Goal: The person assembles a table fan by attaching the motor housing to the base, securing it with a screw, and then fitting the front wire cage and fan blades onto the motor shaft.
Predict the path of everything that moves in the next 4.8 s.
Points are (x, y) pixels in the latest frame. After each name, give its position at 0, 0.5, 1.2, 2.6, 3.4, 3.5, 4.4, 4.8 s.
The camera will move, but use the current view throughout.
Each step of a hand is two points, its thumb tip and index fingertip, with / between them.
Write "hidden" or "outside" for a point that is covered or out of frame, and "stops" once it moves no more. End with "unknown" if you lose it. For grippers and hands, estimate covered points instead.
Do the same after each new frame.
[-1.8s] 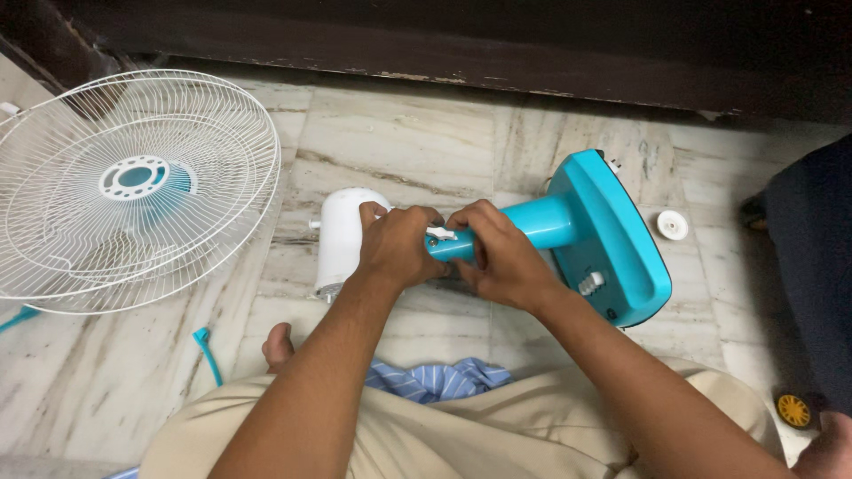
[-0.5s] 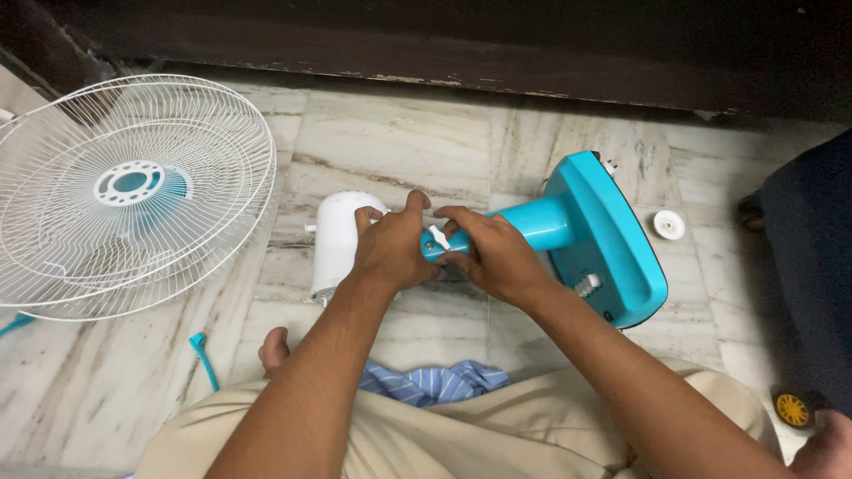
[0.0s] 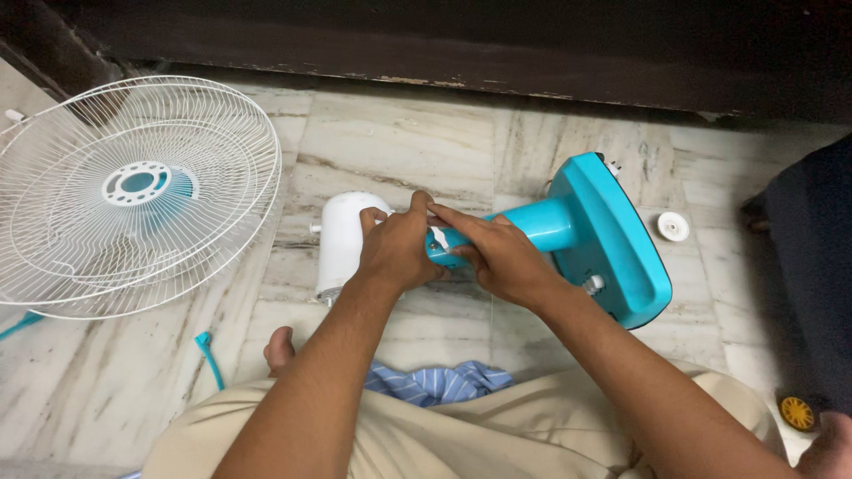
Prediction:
left hand: (444, 281)/(429, 208) (441, 285)/(423, 202) (440, 280)/(428, 206) (430, 294)/(422, 217) (422, 290)/(427, 209) (421, 289)/(428, 199) (425, 273)/(425, 194) (422, 269)/(427, 195)
right hand: (459, 253)/(433, 202) (465, 219)/(461, 197) (460, 254)/(433, 217) (470, 251)/(433, 207) (467, 247)/(440, 205) (454, 250)/(434, 210) (451, 251)/(441, 218) (469, 233)/(449, 205)

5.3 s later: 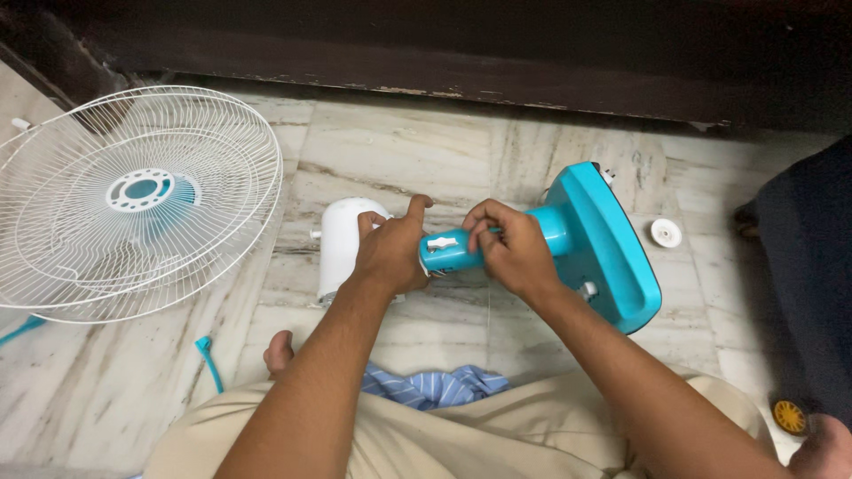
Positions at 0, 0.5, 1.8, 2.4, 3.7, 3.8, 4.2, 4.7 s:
white wing nut: (441, 242) (441, 240) (441, 239) (449, 237) (452, 235) (451, 233) (459, 234) (459, 234)
left hand: (424, 281)/(428, 203) (426, 286)/(434, 233) (453, 243)/(434, 230) (433, 263)/(448, 238) (466, 247)/(430, 248) (458, 252)/(429, 238) (402, 209)/(377, 200) (377, 224)/(299, 223)
right hand: (488, 236)/(465, 225) (465, 247)/(458, 232) (471, 237)/(468, 216) (467, 243)/(467, 225) (468, 248)/(464, 227) (465, 251)/(464, 227) (485, 266)/(456, 224) (494, 250)/(470, 221)

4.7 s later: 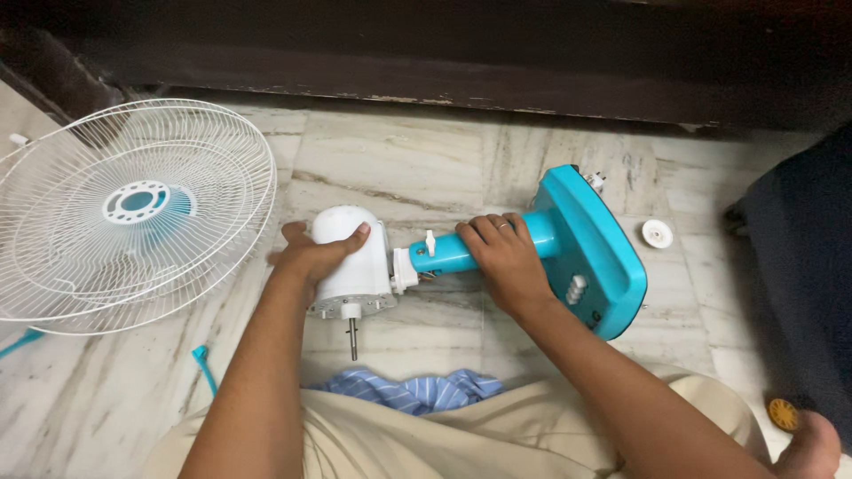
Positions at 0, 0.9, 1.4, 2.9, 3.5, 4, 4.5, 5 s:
teal table fan body with white motor housing: (538, 236) (494, 258) (492, 275) (533, 239) (509, 243) (511, 244) (509, 246) (535, 244)
yellow-handled screwdriver: hidden hidden hidden (601, 293) (601, 293) (608, 295) (671, 140) (455, 207)
left hand: (370, 232)/(293, 232) (319, 180)/(345, 237) (374, 250)/(355, 220) (376, 249)/(358, 273) (399, 229)/(378, 202) (438, 266)/(437, 246) (434, 263)/(436, 249) (434, 214)/(438, 211)
right hand: (485, 254)/(461, 226) (512, 282)/(475, 249) (520, 298)/(486, 272) (484, 292)/(449, 237) (678, 225)/(678, 216) (595, 288)/(604, 280) (653, 160)/(699, 100) (456, 222)/(456, 173)

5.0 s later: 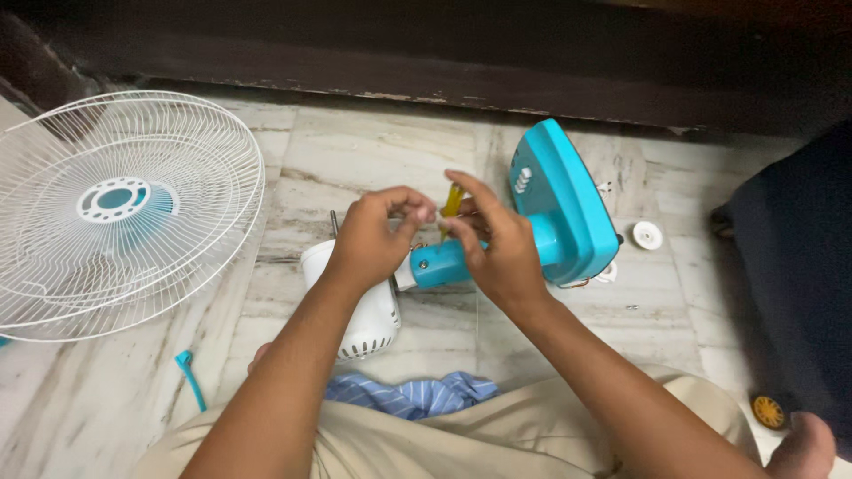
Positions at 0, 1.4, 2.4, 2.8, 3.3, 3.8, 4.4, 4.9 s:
yellow-handled screwdriver: (450, 209) (418, 242) (425, 241) (425, 240) (423, 238) (424, 238) stops
left hand: (426, 214)/(429, 210) (436, 220)/(442, 215) (453, 235)/(452, 219) (446, 229)/(452, 217) (448, 237)/(449, 223) (449, 239)/(445, 223) (444, 237)/(454, 225) (441, 224)/(447, 209)
right hand: (448, 223)/(450, 173) (425, 253)/(427, 203) (422, 254)/(429, 210) (423, 249)/(430, 203) (429, 249)/(430, 197) (430, 254)/(429, 199) (422, 256)/(426, 191) (415, 255)/(425, 198)

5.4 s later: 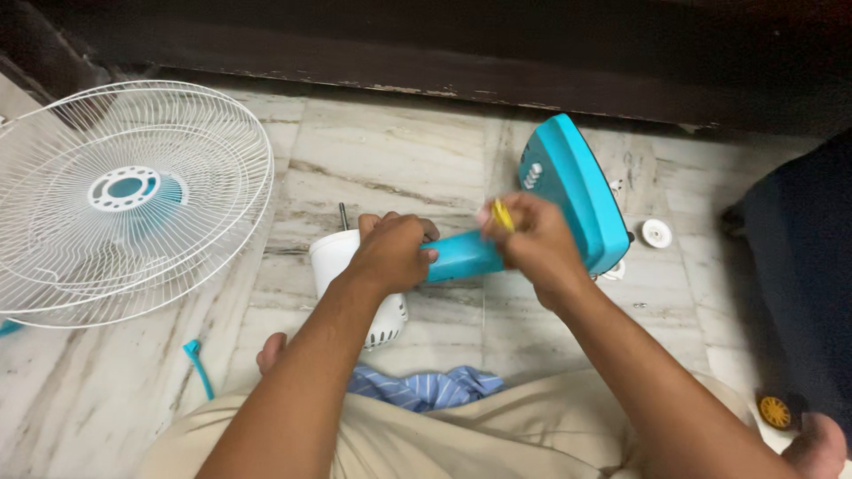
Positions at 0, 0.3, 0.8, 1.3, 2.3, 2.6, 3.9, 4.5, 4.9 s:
teal table fan body with white motor housing: (477, 254) (509, 242) (535, 245) stops
yellow-handled screwdriver: (502, 217) (454, 304) (463, 248) (450, 234) (441, 231) (441, 238) (447, 237) (450, 233) (450, 230)
left hand: (431, 259)/(435, 243) (429, 258)/(437, 242) (426, 232)/(435, 226) (425, 208)/(431, 204) (458, 226)/(451, 214) (449, 221)/(459, 208) (460, 229)/(475, 218) (466, 228)/(446, 219) (466, 228)/(465, 218)
right hand: (477, 219)/(483, 214) (435, 325)/(432, 315) (464, 237)/(459, 225) (450, 231)/(456, 210) (435, 250)/(439, 209) (435, 244)/(441, 202) (439, 249)/(445, 189) (437, 244)/(446, 193) (451, 241)/(446, 188)

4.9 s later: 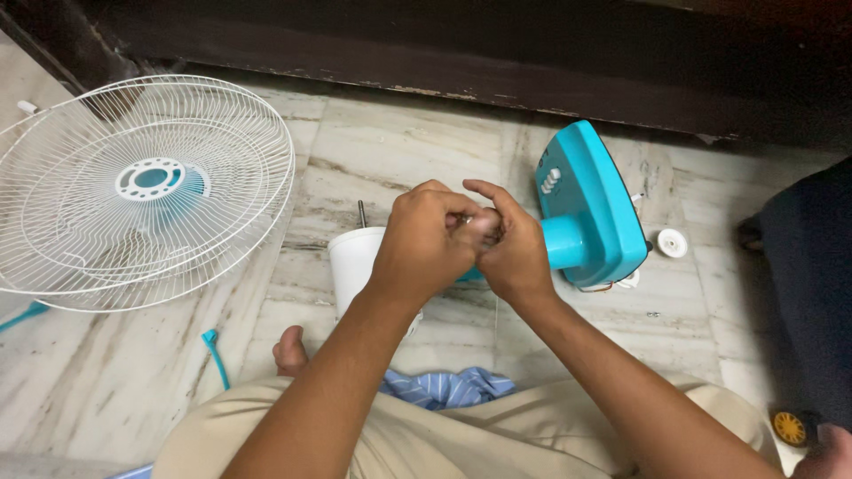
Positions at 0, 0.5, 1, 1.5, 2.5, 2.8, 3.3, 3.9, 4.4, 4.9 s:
left hand: (484, 224)/(484, 214) (478, 224)/(472, 212) (484, 232)/(483, 214) (476, 222)/(470, 207) (465, 218)/(478, 210) (468, 223)/(471, 210) (474, 219)/(474, 209) (474, 222)/(482, 207) (489, 225)/(470, 206) (488, 228)/(470, 216)

